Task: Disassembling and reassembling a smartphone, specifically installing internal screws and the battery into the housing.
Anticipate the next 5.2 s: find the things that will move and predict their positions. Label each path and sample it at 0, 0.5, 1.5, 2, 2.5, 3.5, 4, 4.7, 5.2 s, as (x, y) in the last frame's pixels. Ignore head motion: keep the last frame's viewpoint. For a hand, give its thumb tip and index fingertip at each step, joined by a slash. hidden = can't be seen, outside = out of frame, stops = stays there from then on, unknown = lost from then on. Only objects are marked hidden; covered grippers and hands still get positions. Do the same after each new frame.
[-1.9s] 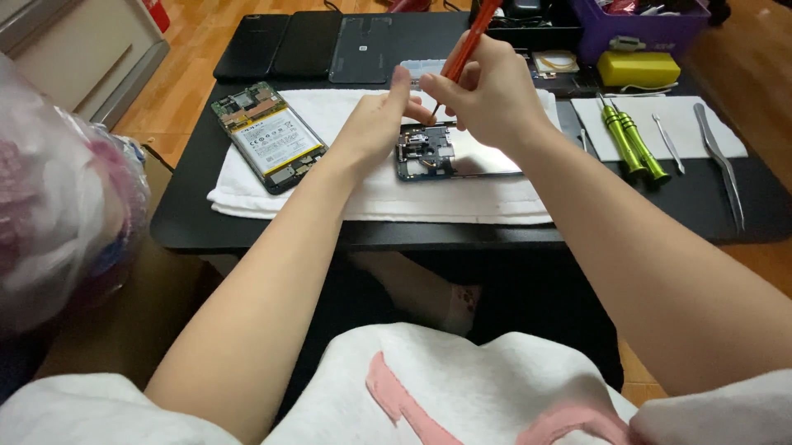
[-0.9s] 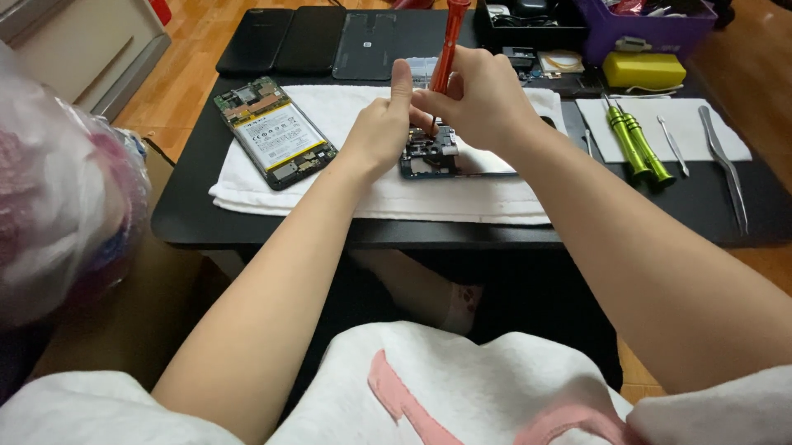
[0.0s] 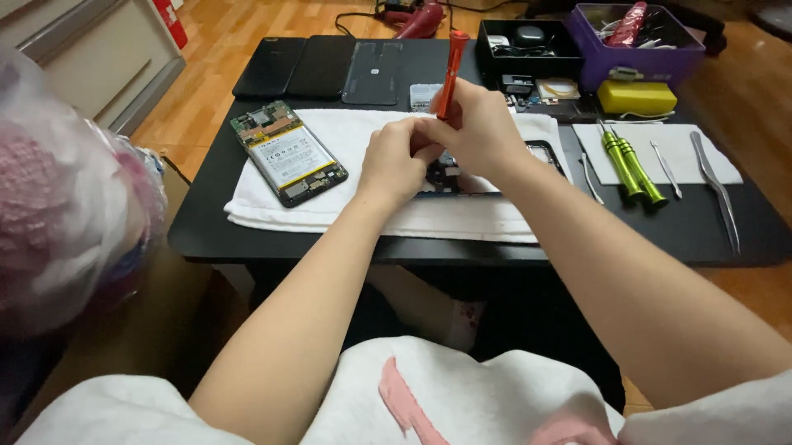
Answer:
red precision screwdriver: (450, 82) (442, 83) (438, 85) (446, 85) (434, 85) stops
right hand: (428, 125)/(439, 118) (439, 101)/(446, 28) (436, 111)/(437, 35) (448, 116)/(455, 35) (440, 113)/(437, 32) (442, 120)/(440, 35) (444, 118)/(442, 32) (432, 121)/(434, 35) (433, 121)/(440, 35)

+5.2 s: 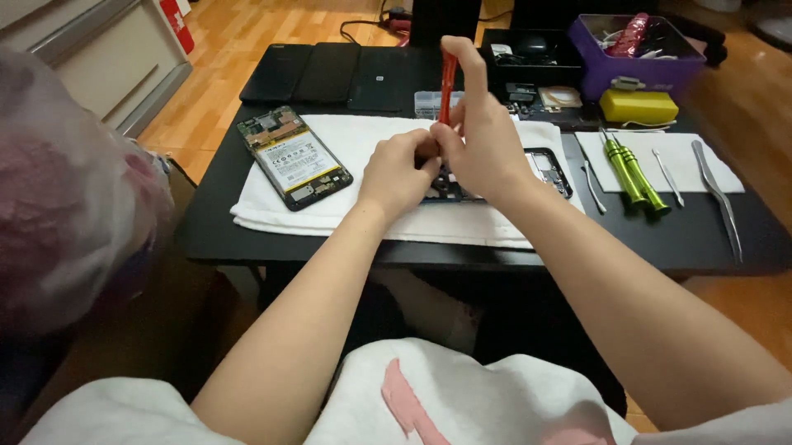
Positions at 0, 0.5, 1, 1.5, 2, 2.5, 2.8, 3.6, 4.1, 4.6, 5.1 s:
red precision screwdriver: (445, 95) (440, 96) (442, 96) (444, 97) (440, 100) (444, 102) (449, 97) (434, 102) (531, 94) (518, 148) (527, 145)
left hand: (429, 160)/(444, 157) (430, 161)/(440, 156) (442, 159)/(446, 150) (439, 157)/(437, 154) (444, 158)/(438, 156) (444, 159)/(435, 154) (444, 155)/(438, 152) (440, 159)/(437, 152) (444, 160)/(444, 153) (429, 118)/(439, 113) (438, 119)/(445, 112)
right hand: (439, 128)/(447, 43) (443, 126)/(436, 41) (438, 123)/(439, 41) (439, 130)/(430, 95) (439, 122)/(439, 113) (437, 123)/(440, 114) (435, 117)/(443, 114) (427, 122)/(431, 116) (502, 91)/(508, 107) (487, 136)/(486, 141) (502, 136)/(495, 151)

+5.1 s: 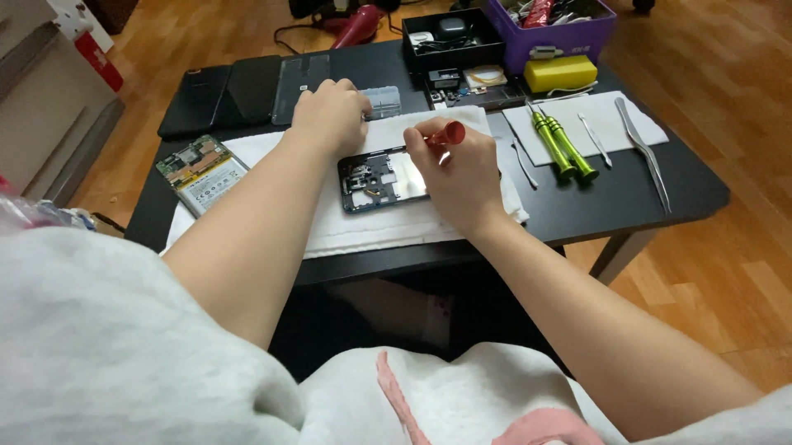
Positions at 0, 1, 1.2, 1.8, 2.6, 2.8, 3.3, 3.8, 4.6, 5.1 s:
left hand: (363, 122)/(371, 113) (348, 123)/(362, 112) (333, 139)/(363, 111) (339, 127)/(358, 111) (345, 121)/(356, 120) (349, 120)/(357, 120) (355, 114)/(357, 120) (354, 127)/(358, 129) (338, 132)/(346, 140) (339, 136)/(346, 130)
right hand: (412, 134)/(410, 149) (417, 131)/(417, 154) (417, 131)/(417, 154) (416, 132)/(415, 153) (417, 131)/(416, 153) (416, 131)/(415, 153) (415, 131)/(415, 153) (415, 130)/(415, 151) (416, 128)/(415, 147) (425, 118)/(418, 140)

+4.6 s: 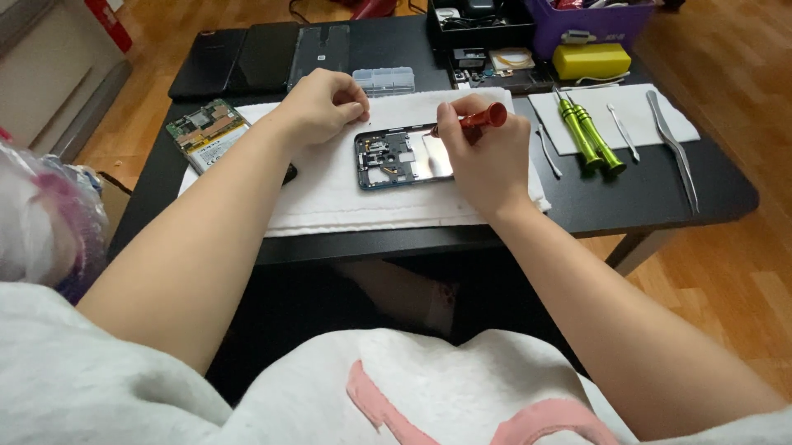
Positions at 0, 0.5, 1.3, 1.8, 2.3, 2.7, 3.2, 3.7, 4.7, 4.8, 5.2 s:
red precision screwdriver: (474, 120) (481, 114) (455, 72) (446, 62) (417, 66) (413, 65) (442, 57) (449, 52) (444, 44) (444, 42) (430, 44)
tiny metal screw: (369, 121) (368, 122) (387, 124) (390, 119) (381, 126) (382, 122) (374, 92) (375, 79) (374, 88) (378, 92) (383, 102)
left hand: (358, 107)/(365, 116) (361, 111)/(368, 105) (387, 135)/(372, 85) (388, 125)/(370, 79) (381, 132)/(371, 97) (382, 125)/(381, 98) (368, 100)/(359, 84) (365, 86)/(359, 74) (371, 93)/(360, 86) (375, 96)/(361, 88) (387, 104)/(380, 99)
right hand: (445, 106)/(440, 126) (456, 95)/(445, 119) (420, 73)/(423, 88) (417, 63)/(425, 76) (393, 83)/(399, 86) (389, 75)/(397, 78) (410, 57)/(412, 59) (416, 49)/(414, 54) (408, 46)/(410, 57) (404, 48)/(410, 59) (398, 53)/(406, 62)

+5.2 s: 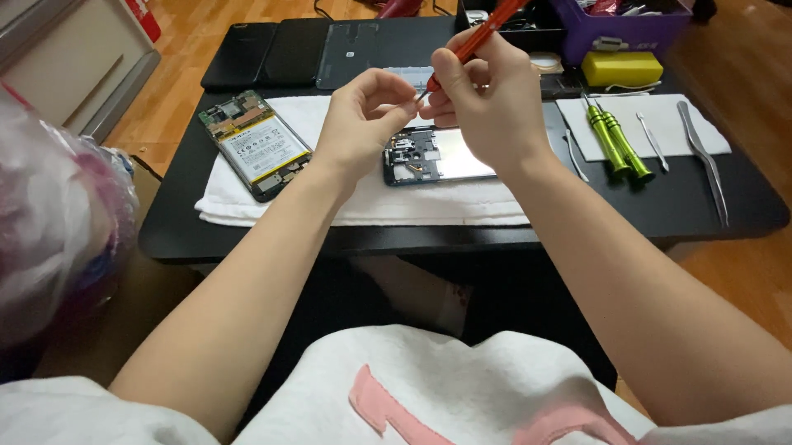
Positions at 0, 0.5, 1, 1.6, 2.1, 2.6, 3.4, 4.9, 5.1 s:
red precision screwdriver: (469, 46) (434, 66) (427, 73) (426, 70) (406, 69) (403, 64) (404, 69) stops
tiny metal screw: (416, 101) (412, 140) (409, 146) hidden hidden hidden hidden hidden hidden
left hand: (419, 103)/(413, 98) (372, 82)/(409, 102) (368, 90)/(405, 106) (383, 140)/(396, 114) (404, 136)/(407, 135) (399, 142)/(405, 138) stops
right hand: (437, 53)/(444, 62) (412, 89)/(421, 103) (407, 98)/(411, 108) (408, 101)/(411, 96) (395, 104)/(404, 9) (400, 90)/(400, 10) (389, 109)/(395, 15) (401, 106)/(389, 13) (397, 107)/(398, 10)

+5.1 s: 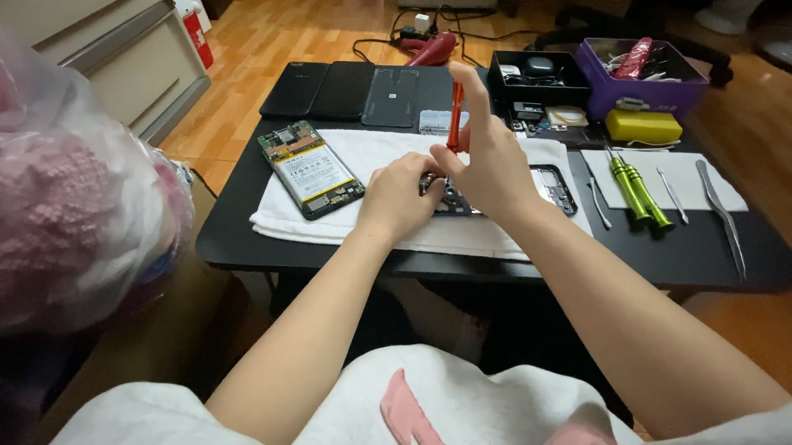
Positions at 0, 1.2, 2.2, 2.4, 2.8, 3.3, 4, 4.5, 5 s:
red precision screwdriver: (455, 121) (458, 119) (447, 120) (446, 122) (471, 125) (464, 126) (448, 124) (453, 122) (539, 131)
left hand: (440, 183)/(443, 178) (442, 182)/(443, 179) (439, 182)/(442, 179) (442, 183)/(439, 175) (443, 182)/(444, 176) (460, 178)/(454, 171) (458, 180)/(449, 176) (456, 181)/(448, 174) (408, 164)/(418, 150)
right hand: (442, 150)/(454, 71) (450, 148)/(462, 73) (442, 146)/(457, 61) (440, 149)/(436, 125) (450, 149)/(462, 150) (442, 149)/(462, 156) (446, 145)/(442, 133) (442, 140)/(456, 138) (515, 123)/(520, 135)

